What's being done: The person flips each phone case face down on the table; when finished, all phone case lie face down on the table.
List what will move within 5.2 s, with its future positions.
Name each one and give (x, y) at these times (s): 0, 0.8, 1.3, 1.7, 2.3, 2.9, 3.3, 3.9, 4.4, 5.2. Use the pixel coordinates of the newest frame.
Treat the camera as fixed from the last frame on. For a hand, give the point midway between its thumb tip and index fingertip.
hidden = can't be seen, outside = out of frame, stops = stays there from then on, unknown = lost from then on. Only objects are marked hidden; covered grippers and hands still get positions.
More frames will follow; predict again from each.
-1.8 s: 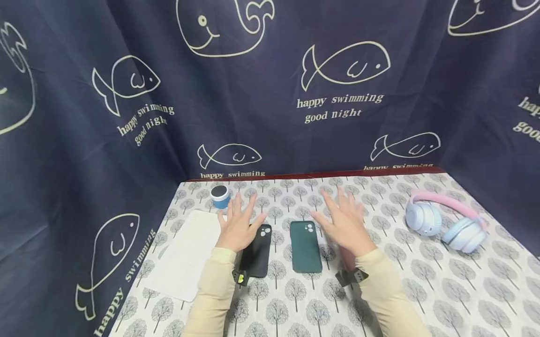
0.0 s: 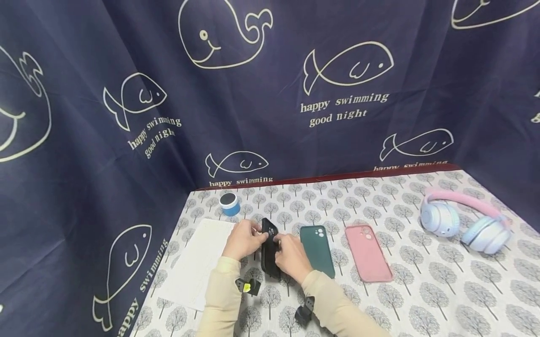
dark green phone case: (317, 251) (317, 251) (317, 251) (317, 251) (317, 251) (317, 251) (317, 251) (317, 251) (308, 243) (308, 247)
left hand: (269, 235) (273, 234) (273, 237) (266, 229) (267, 245) (267, 241) (304, 245) (310, 253) (307, 231) (311, 233)
right hand: (282, 248) (282, 238) (281, 234) (283, 231) (284, 249) (285, 249) (324, 241) (329, 248) (319, 238) (317, 236)

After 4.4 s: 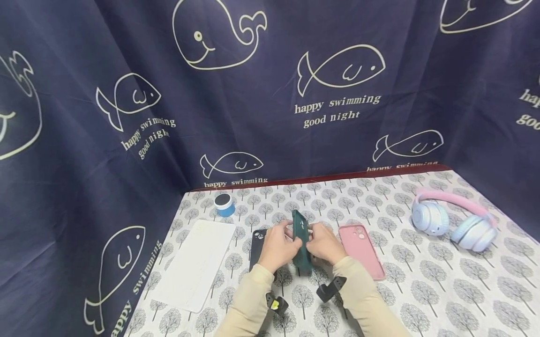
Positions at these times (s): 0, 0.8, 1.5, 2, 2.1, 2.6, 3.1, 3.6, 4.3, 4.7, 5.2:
dark green phone case: (301, 242) (301, 246) (301, 239) (305, 250) (306, 251) (306, 252) (302, 249) stops
pink phone case: (362, 252) (362, 252) (362, 252) (362, 252) (362, 252) (362, 252) (362, 252) (360, 252) (346, 239) (345, 240) (350, 241)
left hand: (300, 231) (305, 232) (297, 231) (298, 242) (299, 246) (299, 245) (333, 241) (354, 252) (347, 224) (351, 227) (350, 231)
right hand: (313, 237) (310, 236) (311, 222) (317, 238) (318, 241) (319, 242) (346, 221) (373, 238) (357, 233) (352, 235) (352, 221)

